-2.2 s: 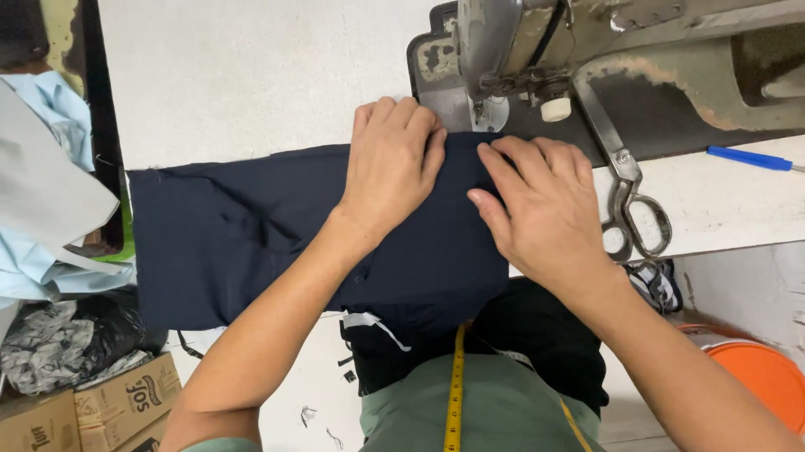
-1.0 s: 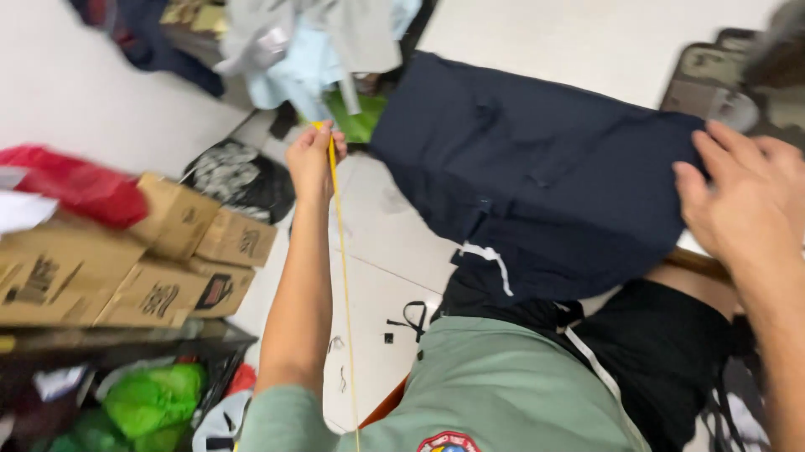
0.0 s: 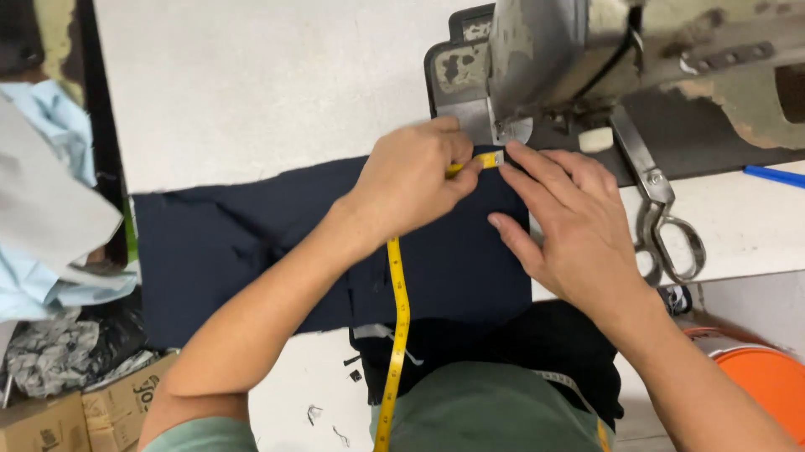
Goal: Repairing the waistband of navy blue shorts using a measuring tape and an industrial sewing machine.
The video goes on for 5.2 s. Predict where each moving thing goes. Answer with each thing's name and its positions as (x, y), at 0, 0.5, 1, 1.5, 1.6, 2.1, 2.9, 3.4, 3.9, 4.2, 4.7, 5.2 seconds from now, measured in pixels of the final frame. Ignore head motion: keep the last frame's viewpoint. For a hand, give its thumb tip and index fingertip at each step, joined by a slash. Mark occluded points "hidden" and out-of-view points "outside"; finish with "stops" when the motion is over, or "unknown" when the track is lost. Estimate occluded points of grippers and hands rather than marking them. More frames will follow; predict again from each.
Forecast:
red tailor's chalk: hidden hidden hidden hidden outside outside outside outside (478, 153) (470, 148) (512, 170) hidden
left hand: (478, 166)/(457, 178) (471, 164)/(452, 182) (469, 170)/(447, 187) (468, 167)/(443, 186) (468, 167)/(442, 186) (452, 164)/(437, 175) (451, 165)/(436, 172) (450, 163)/(441, 173) (441, 164)/(439, 156) (447, 163)/(445, 153) (453, 160)/(443, 161) (452, 188)/(434, 200)
right hand: (493, 216)/(503, 170) (494, 215)/(515, 167) (500, 221)/(521, 174) (515, 208)/(523, 157) (514, 207)/(520, 160) (516, 204)/(493, 167) outside (804, 187)/(803, 200) (481, 139)/(489, 154) (476, 138)/(497, 156) (537, 143)/(557, 183) (798, 158)/(795, 149)

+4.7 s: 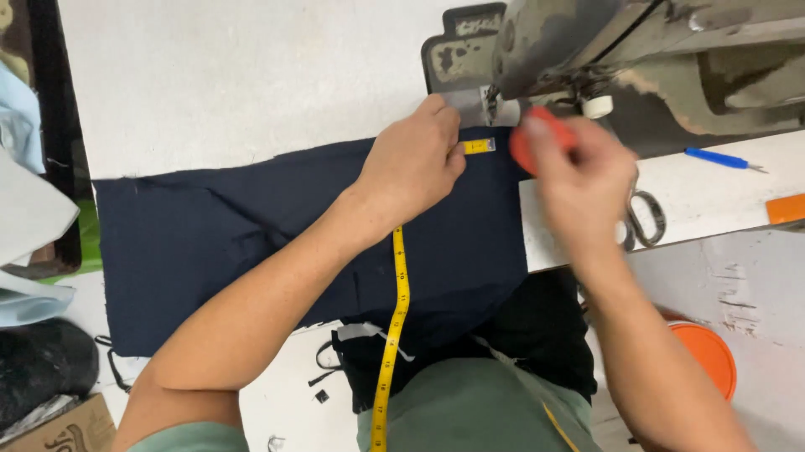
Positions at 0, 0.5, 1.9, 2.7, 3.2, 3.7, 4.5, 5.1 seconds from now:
navy blue shorts: (314, 239) (314, 239) (342, 233) (337, 229) (340, 222) (337, 228) (336, 214) (341, 223)
yellow measuring tape: (402, 289) (402, 295) (426, 288) stops
red tailor's chalk: (538, 138) hidden hidden hidden hidden hidden outside outside
left hand: (461, 143)/(452, 144) (464, 168)/(449, 178) (539, 200)/(503, 122) (537, 193)/(501, 113) (535, 182)/(504, 101) (534, 195)/(502, 115) (528, 242)/(484, 174) (398, 247)/(353, 193)
right hand: (544, 122)/(562, 158) (737, 141)/(730, 137) (532, 85)/(539, 77) (538, 84)/(544, 77) (736, 127)/(733, 130) (778, 168)/(801, 135) (538, 315)/(516, 315) (544, 302)/(537, 304)

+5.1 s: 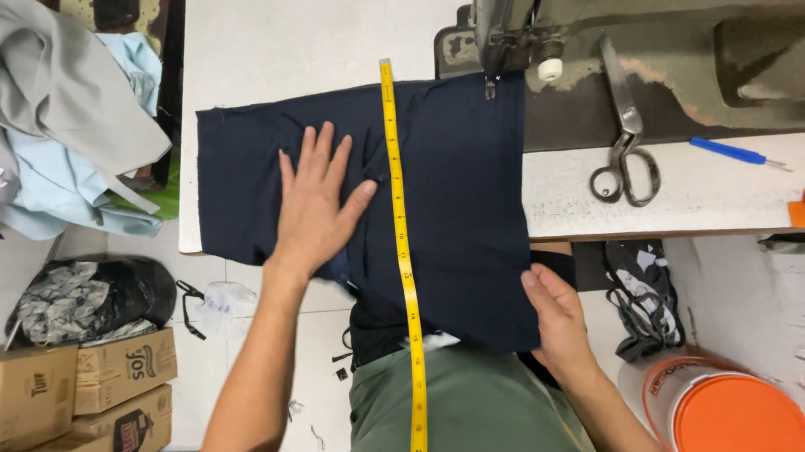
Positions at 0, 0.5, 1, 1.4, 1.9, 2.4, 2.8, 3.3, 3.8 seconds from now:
navy blue shorts: (371, 201) (376, 186) (375, 172) (383, 175) (377, 166) (373, 157) (364, 141) (359, 148) (354, 140)
left hand: (379, 189)/(349, 141) (539, 214)/(531, 162) (483, 220)/(487, 190) (346, 104)/(339, 108) (398, 106)/(388, 89) (466, 190)/(455, 118) (458, 162)/(451, 89) (459, 144)/(456, 70) (504, 199)/(482, 113)
right hand: (521, 272)/(514, 273) (542, 273)/(532, 289) (527, 196)/(526, 166) (516, 208)/(520, 163) (511, 217)/(512, 182) (496, 219)/(504, 177) (492, 199)/(498, 160) (496, 178)/(497, 140) (518, 228)/(505, 212)

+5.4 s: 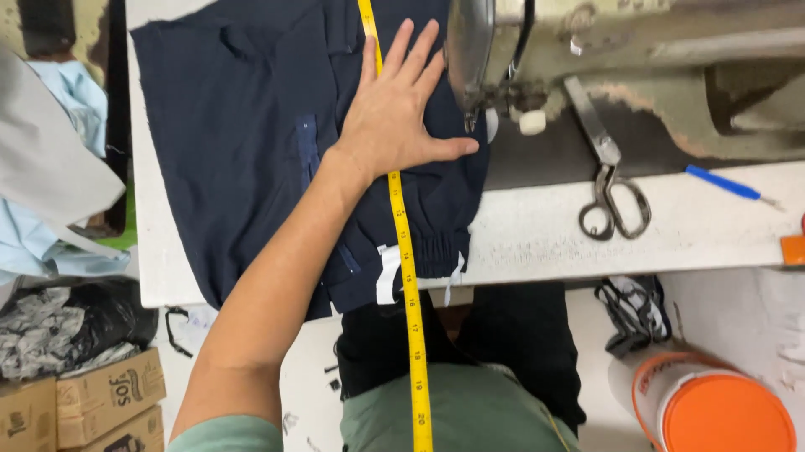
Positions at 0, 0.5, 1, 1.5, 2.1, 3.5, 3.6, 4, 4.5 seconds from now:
navy blue shorts: (314, 144) (315, 135) (301, 126) (243, 184) (267, 189) (305, 284) (317, 278) (354, 251) (338, 256)
large metal scissors: (606, 154) (606, 154) (606, 154) (606, 154) (606, 154) (606, 154) (606, 154) (591, 168) (451, 233)
left hand: (475, 152)/(445, 60) (450, 54)/(446, 8) (435, 26)/outside (284, 53)/(274, 33) (327, 79)/(316, 53) (317, 165)/(326, 159) (378, 160)/(356, 151) (377, 122)/(385, 129) (374, 113)/(363, 131)

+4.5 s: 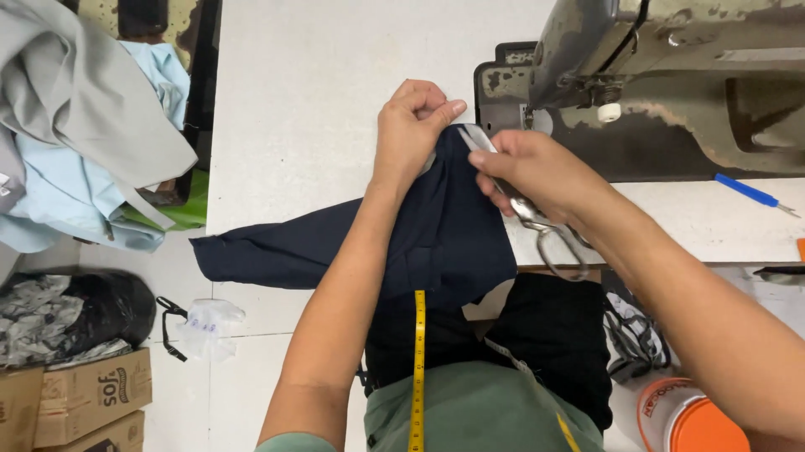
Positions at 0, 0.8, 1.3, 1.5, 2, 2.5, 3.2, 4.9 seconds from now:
navy blue shorts: (409, 232) (407, 232) (401, 228) (390, 223) (407, 241) (458, 269) (392, 229) (449, 137)
large metal scissors: (526, 211) (652, 180) (704, 194) stops
left hand: (461, 103)/(448, 118) (449, 111)/(436, 153) (397, 126)/(400, 130) (329, 105)/(336, 112) (321, 124)/(329, 133) (376, 239)/(336, 200) (556, 252)/(608, 217) (336, 245)/(346, 252)
right hand: (474, 156)/(492, 173) (583, 155)/(578, 137) (517, 213)/(522, 174) (472, 224)/(462, 216) (513, 209)/(503, 205) (551, 158)/(547, 139) (397, 169)/(379, 162) outside

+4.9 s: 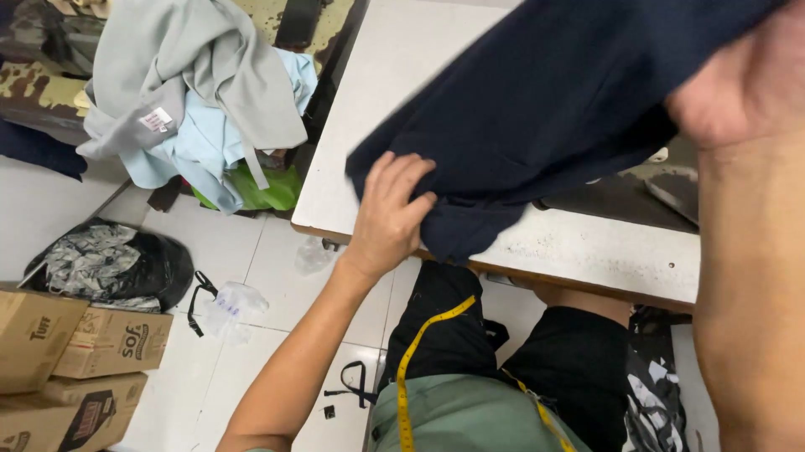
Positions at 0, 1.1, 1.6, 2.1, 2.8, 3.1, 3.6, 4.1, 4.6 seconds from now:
navy blue shorts: (541, 119) (504, 151) (442, 180) (445, 211) (469, 86) (431, 154) (434, 152) (443, 174) (450, 192)
left hand: (424, 198)/(430, 206) (443, 193)/(407, 143) (377, 128)/(383, 140) (419, 157)/(428, 169) (301, 125)/(282, 101) (353, 240)/(357, 228) (378, 182)/(386, 179) (411, 169)/(424, 153) (449, 250)/(470, 241)
right hand: outside (531, 83)/(519, 45) (572, 126)/(568, 98) (475, 193)/(469, 188) (606, 80)/(599, 69) (560, 200)/(551, 168) (404, 218)/(408, 183) (461, 167)/(455, 147) (502, 208)/(480, 175)

